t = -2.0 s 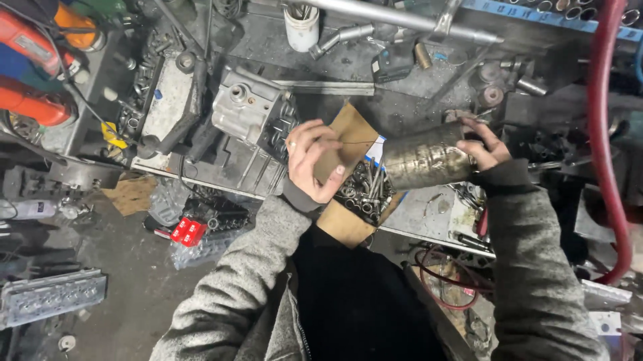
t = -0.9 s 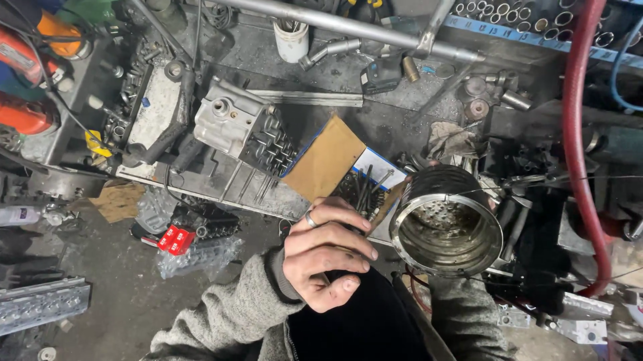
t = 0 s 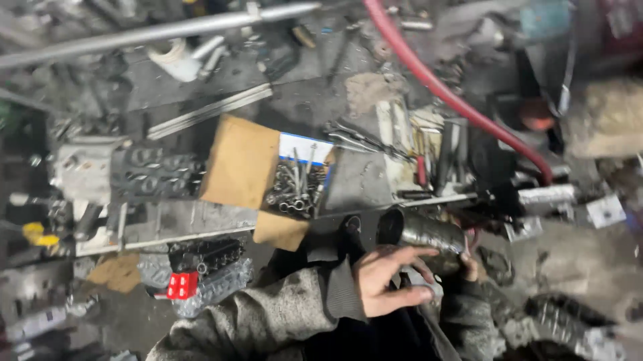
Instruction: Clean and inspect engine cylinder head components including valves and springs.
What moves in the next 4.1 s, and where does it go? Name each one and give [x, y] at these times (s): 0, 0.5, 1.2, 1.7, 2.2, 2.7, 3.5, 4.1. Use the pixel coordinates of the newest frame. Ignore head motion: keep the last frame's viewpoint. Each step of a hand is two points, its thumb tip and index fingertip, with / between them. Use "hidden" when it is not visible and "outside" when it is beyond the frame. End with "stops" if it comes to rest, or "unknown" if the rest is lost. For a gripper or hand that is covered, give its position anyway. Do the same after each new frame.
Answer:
perforated metal can with wire handle: [422, 233] [453, 342] [388, 238] [408, 262] [400, 229] hidden hidden hidden
left hand: [428, 300]/[436, 249] [402, 247]/[396, 261] [384, 281]/[386, 273] [411, 296]/[413, 275] [346, 279]/[341, 270] [359, 272]/[357, 261] [274, 237]/[271, 218] [286, 217]/[279, 202]
right hand: [488, 252]/[466, 235] [473, 357]/[460, 332] outside [416, 268]/[398, 268] [417, 237]/[410, 238] [412, 251]/[409, 249] [319, 221]/[324, 201] [296, 212]/[289, 191]

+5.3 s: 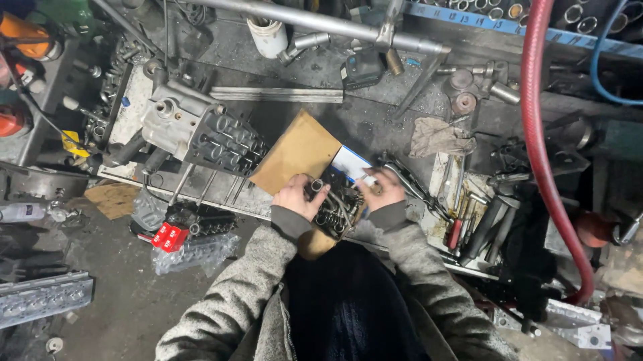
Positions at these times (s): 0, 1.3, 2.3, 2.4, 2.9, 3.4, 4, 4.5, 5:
cardboard box of valves and springs: [330, 186] [271, 211] stops
grey-beige rag: [440, 137] [355, 238] [293, 272] [294, 267] [350, 240] [296, 209] [309, 192] [284, 168] [345, 208]
left hand: [326, 186]/[309, 185] [311, 241]/[319, 239] [271, 275]/[293, 298] [253, 269]/[318, 270] [196, 290]/[299, 274] [251, 235]/[311, 223] [309, 235]/[311, 207] [269, 175]/[279, 160] [333, 223]/[330, 203]
right hand: [358, 182]/[365, 168] [408, 227]/[408, 227] [261, 302]/[290, 283] [270, 284]/[291, 274] [285, 264]/[299, 247] [284, 223]/[302, 216] [374, 225]/[303, 191] [363, 262]/[287, 201] [356, 214]/[298, 169]

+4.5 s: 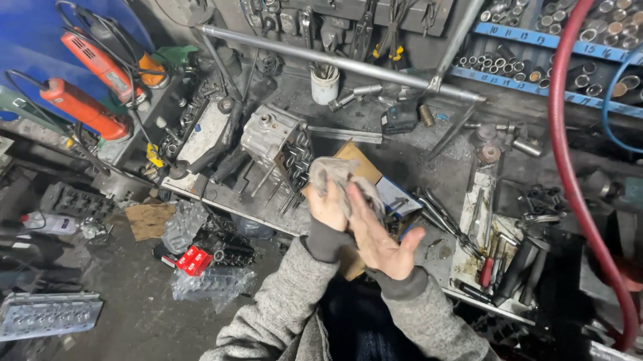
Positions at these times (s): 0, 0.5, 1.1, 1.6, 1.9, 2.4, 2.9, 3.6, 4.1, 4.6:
grey-beige rag: [340, 180] [389, 220] [322, 201] [321, 289] [333, 258] [329, 216] [342, 166] [362, 239] [342, 230] [343, 258]
left hand: [336, 176]/[344, 167] [388, 220]/[387, 203] [309, 211]/[322, 208] [347, 287]/[363, 278] [334, 261]/[348, 252] [329, 243]/[334, 209] [329, 209]/[340, 190] [375, 215]/[352, 218] [340, 247]/[346, 213] [357, 244]/[332, 249]
right hand: [426, 237]/[357, 191] [412, 209]/[360, 174] [320, 256]/[374, 188] [316, 258]/[299, 221] [322, 272]/[311, 207] [329, 232]/[338, 177] [335, 215]/[360, 162] [343, 227]/[332, 205] [325, 250]/[316, 234] [364, 261]/[353, 250]

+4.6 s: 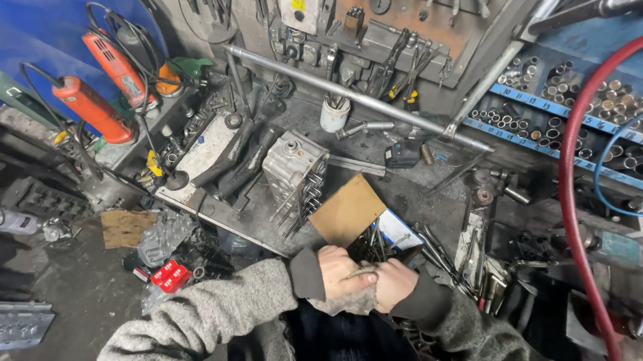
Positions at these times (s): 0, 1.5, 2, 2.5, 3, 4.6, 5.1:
grey-beige rag: [352, 295] [348, 305] [342, 318] [319, 304] [295, 314] [272, 347] [287, 297]
left hand: [370, 282]/[341, 284] [351, 321]/[334, 298] [348, 348]/[338, 316] [308, 319]/[314, 294] [292, 332]/[317, 265] [282, 352]/[310, 283] [266, 354]/[281, 336]
right hand: [371, 299]/[360, 286] [350, 331]/[345, 327] [365, 326]/[346, 331] [327, 332]/[317, 320] [298, 322]/[292, 304] [273, 354]/[267, 344] [272, 332]/[277, 300]

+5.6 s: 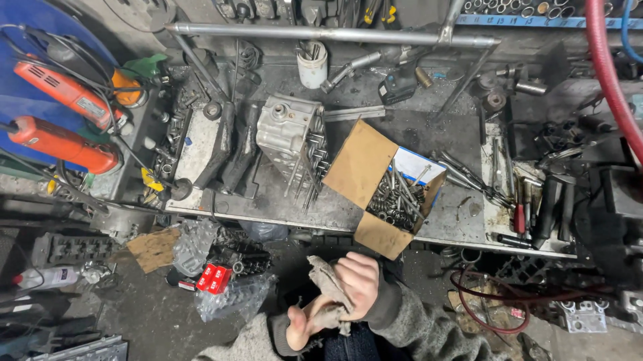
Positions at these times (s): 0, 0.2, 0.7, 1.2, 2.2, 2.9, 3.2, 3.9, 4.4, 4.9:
grey-beige rag: [330, 288] [347, 266] [363, 263] [336, 280] hidden hidden hidden hidden hidden hidden
left hand: outside/[373, 351] [322, 320]/[357, 289] [340, 273]/[325, 241] [347, 301]/[346, 290] [255, 201]/[224, 174] [310, 198]/[297, 151] [298, 199]/[288, 158] [288, 220]/[293, 196] [277, 204]/[267, 172] [277, 196]/[264, 164]
right hand: [322, 303]/[323, 276] [334, 294]/[339, 255] [362, 268]/[360, 228] [336, 330]/[318, 268] [322, 159]/[334, 126] [332, 107]/[342, 95] [327, 136]/[329, 128] [329, 144]/[332, 137] [330, 143]/[333, 142] [357, 138]/[372, 121]

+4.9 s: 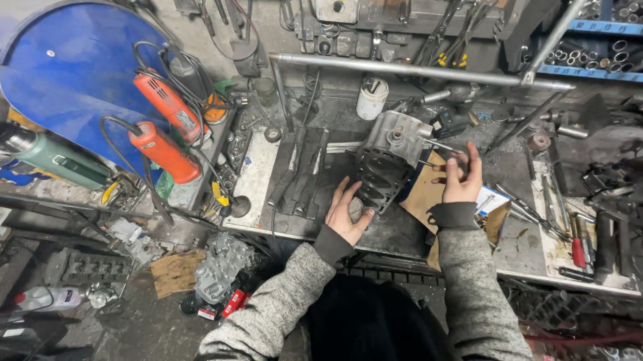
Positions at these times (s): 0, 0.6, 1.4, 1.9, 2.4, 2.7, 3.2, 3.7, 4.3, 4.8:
grey-beige rag: hidden hidden hidden hidden hidden hidden hidden hidden [440, 317] [458, 341]
aluminium cylinder head with studs: [389, 158] [396, 163] [398, 169] [396, 170] [395, 169] [395, 168] [394, 169] [392, 173] stops
left hand: [371, 212]/[358, 181] [380, 201]/[366, 167] [407, 216]/[401, 211] [412, 218]/[416, 212] [414, 218]/[415, 212] [414, 219]/[415, 214] [414, 219]/[412, 218] [406, 224]/[401, 219] [434, 332]/[434, 316] [471, 355]/[456, 343]
right hand: [452, 162]/[466, 147] [444, 194]/[443, 197] [418, 185]/[425, 182] [411, 186]/[428, 182] [419, 183]/[430, 183] [416, 182]/[428, 180] [420, 186]/[428, 182] [408, 248]/[412, 223] [437, 296]/[423, 282] [450, 317]/[450, 300]

